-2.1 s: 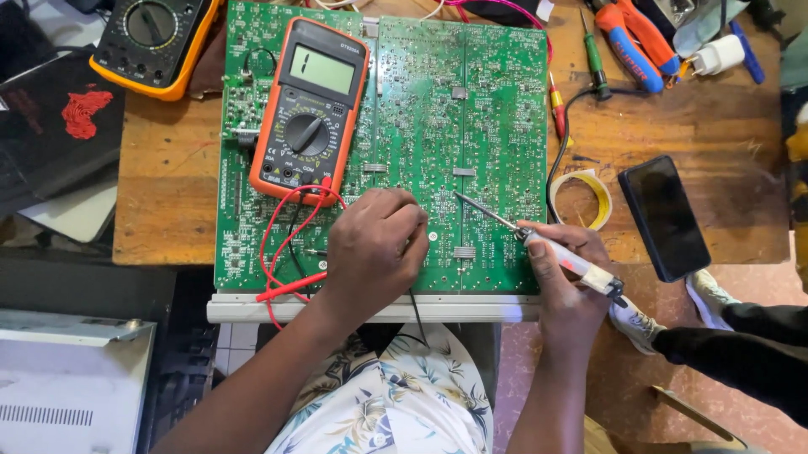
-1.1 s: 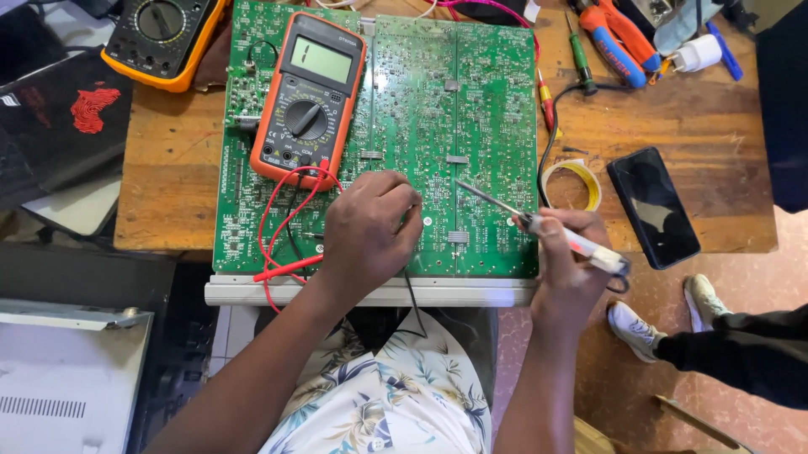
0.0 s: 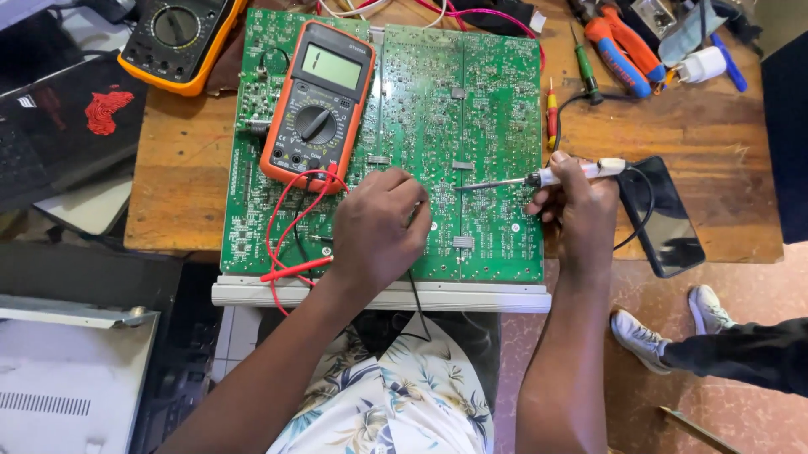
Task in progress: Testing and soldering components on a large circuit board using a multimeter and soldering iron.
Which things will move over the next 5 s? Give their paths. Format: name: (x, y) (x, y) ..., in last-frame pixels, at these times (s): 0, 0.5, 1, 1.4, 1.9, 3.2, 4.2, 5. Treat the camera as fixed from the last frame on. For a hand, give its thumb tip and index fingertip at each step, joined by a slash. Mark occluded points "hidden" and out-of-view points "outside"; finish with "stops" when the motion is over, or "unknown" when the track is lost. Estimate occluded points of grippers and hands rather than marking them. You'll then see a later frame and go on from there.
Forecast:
soldering iron with white handle: (549, 177) (547, 179) (545, 180) (545, 181) (546, 184) (552, 197) (540, 234) (541, 244)
right hand: (554, 159)/(553, 175) (553, 160)/(548, 172) (553, 160)/(550, 173) (549, 161)/(547, 179) (552, 163)/(547, 180) (558, 180)/(549, 194) (539, 223)/(538, 223) (529, 236)/(535, 233)

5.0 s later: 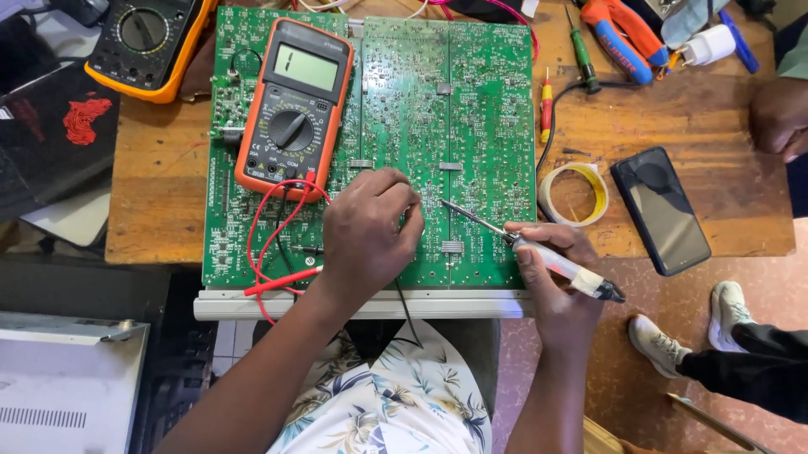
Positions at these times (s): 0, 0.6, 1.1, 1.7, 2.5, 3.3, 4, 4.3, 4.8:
soldering iron with white handle: (533, 250) (533, 244) (549, 247) (545, 226) (540, 174) (542, 178) (554, 182) (572, 217) (488, 218)
left hand: (412, 200)/(417, 204) (412, 199)/(416, 205) (410, 200)/(415, 206) (412, 206)/(417, 210) (414, 208)/(417, 212) (412, 206)/(417, 212) (408, 204)/(413, 207) (377, 229)/(379, 230) (378, 247)/(376, 245)
right hand: (520, 242)/(527, 238) (523, 233)/(531, 228) (552, 243)/(549, 236) (549, 216)/(537, 219) (538, 156)/(539, 183) (542, 156)/(540, 183) (562, 166)/(546, 177) (572, 230)/(579, 198) (475, 230)/(488, 197)

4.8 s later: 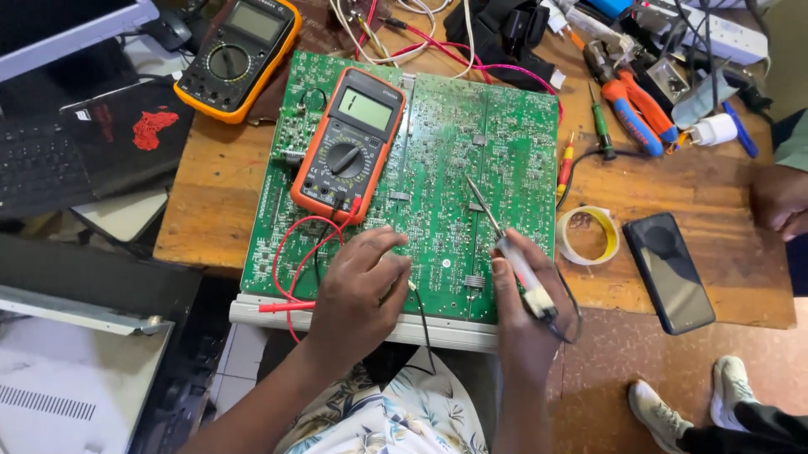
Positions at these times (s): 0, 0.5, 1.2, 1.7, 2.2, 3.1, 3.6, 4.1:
right hand: (499, 262)/(513, 234) (513, 250)/(514, 223) (513, 245)/(511, 221) (526, 238)/(518, 219) (516, 243)/(511, 230) stops

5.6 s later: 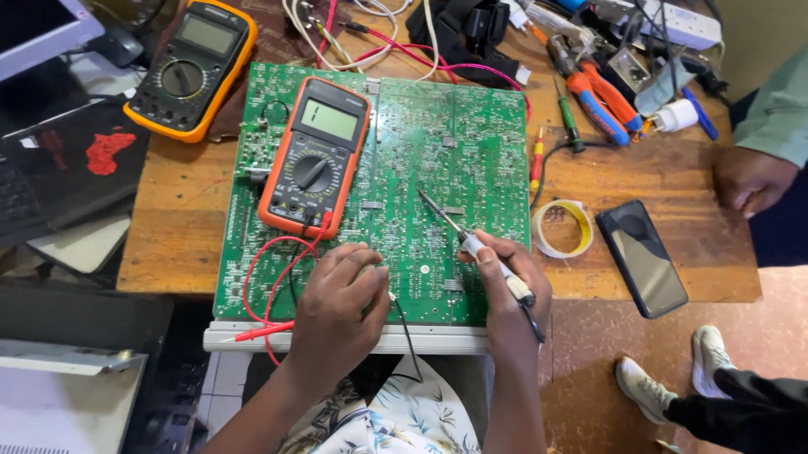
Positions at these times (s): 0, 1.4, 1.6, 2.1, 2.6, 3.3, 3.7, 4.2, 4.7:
soldering iron with white handle: (481, 253) (514, 261) (515, 261) (513, 256) (514, 257) (512, 254) (508, 253) (508, 254) (520, 251)
right hand: (485, 251)/(477, 235) (522, 259)/(514, 246) (524, 260)/(514, 247) (522, 255)/(515, 238) (522, 255)/(504, 251) (519, 252)/(513, 236) (516, 251)/(510, 236) (518, 252)/(501, 249) (530, 251)/(516, 241)

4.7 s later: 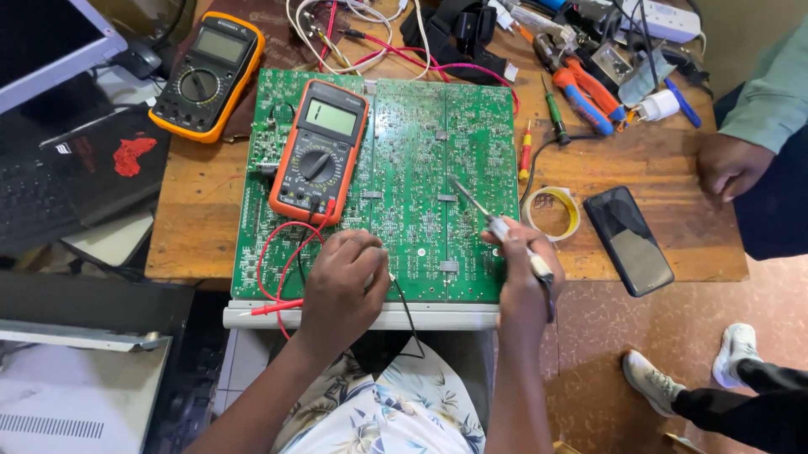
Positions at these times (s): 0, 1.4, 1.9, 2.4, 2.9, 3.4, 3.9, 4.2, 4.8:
right hand: (510, 232)/(499, 224) (518, 225)/(504, 222) (525, 221)/(510, 216) (531, 225)/(517, 219) (525, 224)/(511, 220) (513, 229)/(508, 217) (495, 231)/(497, 212) stops

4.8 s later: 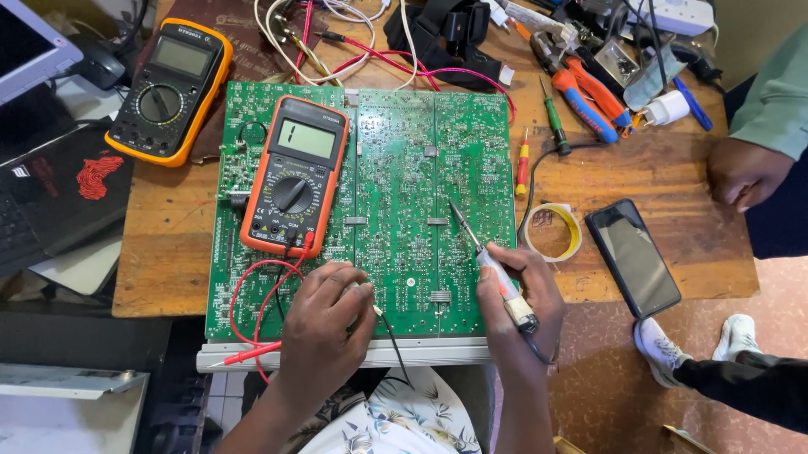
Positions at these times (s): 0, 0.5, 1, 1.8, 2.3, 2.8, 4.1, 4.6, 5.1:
soldering iron with white handle: (491, 267) (492, 271) (499, 270) (492, 268) (509, 267) (508, 264) (537, 208) (551, 226) (531, 263)
right hand: (486, 271)/(488, 251) (487, 273)/(488, 254) (497, 271)/(499, 253) (489, 271)/(490, 254) (517, 269)/(511, 254) (518, 264)/(510, 250) (553, 207)/(541, 204) (560, 224)/(553, 221) (547, 261)/(532, 253)

